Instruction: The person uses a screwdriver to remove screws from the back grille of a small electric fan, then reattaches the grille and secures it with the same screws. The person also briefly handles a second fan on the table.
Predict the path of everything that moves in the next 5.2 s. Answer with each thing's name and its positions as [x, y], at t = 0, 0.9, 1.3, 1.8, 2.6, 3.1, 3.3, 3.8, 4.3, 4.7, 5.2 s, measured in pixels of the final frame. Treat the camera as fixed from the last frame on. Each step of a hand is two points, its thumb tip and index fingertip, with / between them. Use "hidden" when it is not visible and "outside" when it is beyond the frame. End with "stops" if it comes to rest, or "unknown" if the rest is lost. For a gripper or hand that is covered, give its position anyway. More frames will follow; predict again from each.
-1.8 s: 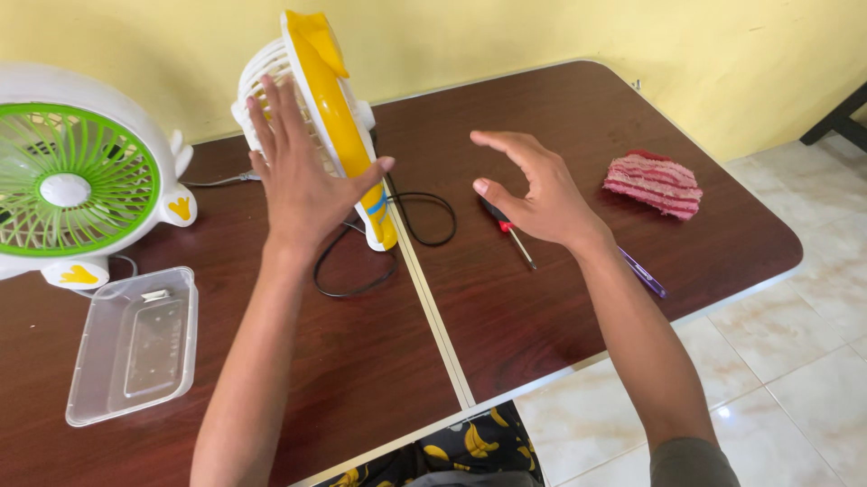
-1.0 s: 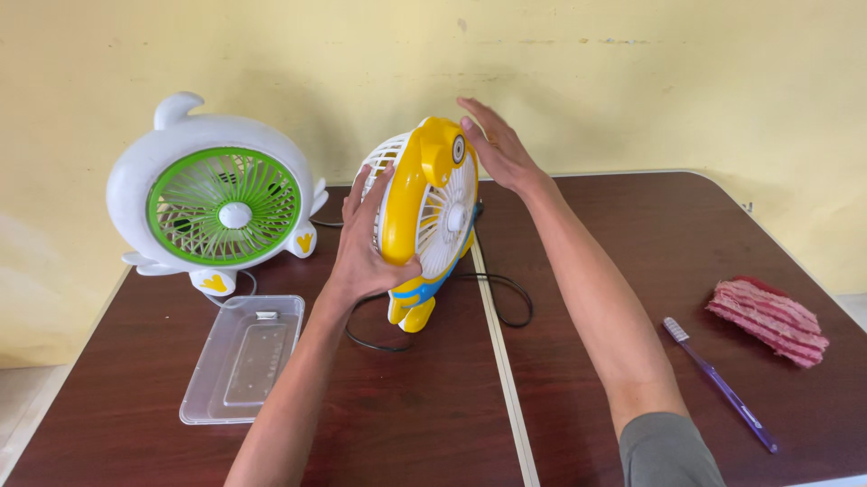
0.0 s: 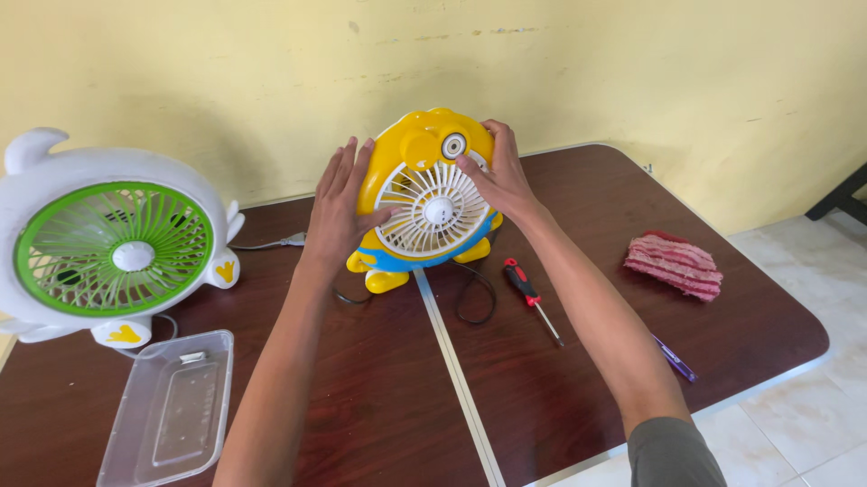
yellow and blue cartoon fan: [428, 203] [537, 149] [554, 135] [541, 123] [540, 132] stops
white and green fan: [115, 246] [115, 246] [115, 246] [115, 246] [115, 246] [115, 246] [115, 246] [151, 237] [165, 237] [259, 235] [367, 242]
clear plastic container: [171, 409] [171, 409] [171, 409] [171, 409] [171, 409] [171, 409] [171, 409] [171, 409] [144, 389] [93, 412] [89, 421]
left hand: [396, 214]/[367, 140] [508, 155]/[494, 93] [526, 144]/[516, 84] [502, 159]/[484, 98] [482, 161]/[462, 90] [231, 214]/[164, 149] [119, 264]/[16, 211] [158, 394]/[68, 348] [96, 430]/[29, 367] [54, 423]/[13, 399] [306, 249]/[253, 189]
right hand: [457, 160]/[484, 124] [567, 117]/[598, 95] [575, 119]/[624, 86] [540, 170]/[613, 93] [540, 167]/[599, 95] [377, 171]/[406, 90] [257, 204]/[272, 121] [174, 234]/[185, 145] [204, 216]/[216, 161] [303, 213]/[311, 161] [419, 221]/[424, 165]

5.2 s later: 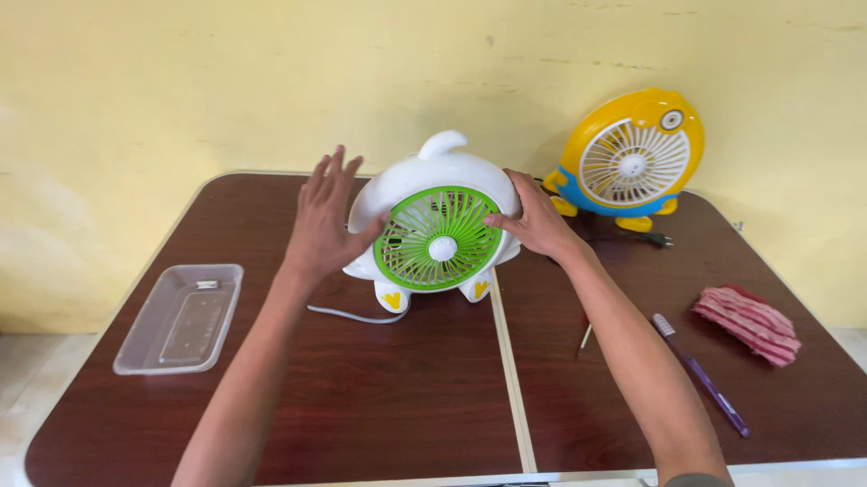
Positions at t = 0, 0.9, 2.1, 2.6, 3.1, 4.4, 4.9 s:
white and green fan: [436, 230] [466, 216] [454, 211] [449, 209] [453, 196] [493, 262] [498, 261]
left hand: [386, 221]/[357, 160] [450, 211]/[432, 158] [439, 236]/[415, 162] [434, 230]/[421, 171] [442, 237]/[434, 190] [520, 315]/[541, 249] [528, 319]/[549, 258]
right hand: [487, 222]/[503, 172] [506, 209]/[524, 164] [473, 229]/[515, 153] [473, 229]/[513, 159] [475, 235]/[519, 169] [545, 297]/[558, 255] [581, 299]/[578, 264]

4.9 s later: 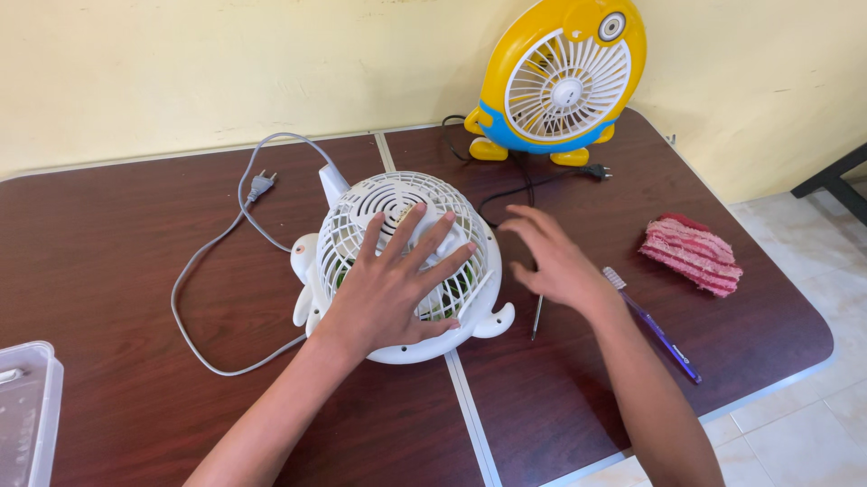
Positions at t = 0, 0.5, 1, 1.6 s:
red and black screwdriver: [539, 306] [542, 280] [571, 233] [557, 235]
left hand: [455, 324]/[472, 245] [464, 315]/[474, 241] [484, 328]/[499, 256] [471, 308]/[482, 243]
right hand: [514, 270]/[506, 230] [518, 257]/[529, 226] [574, 242]/[608, 209] [552, 262]/[592, 239]

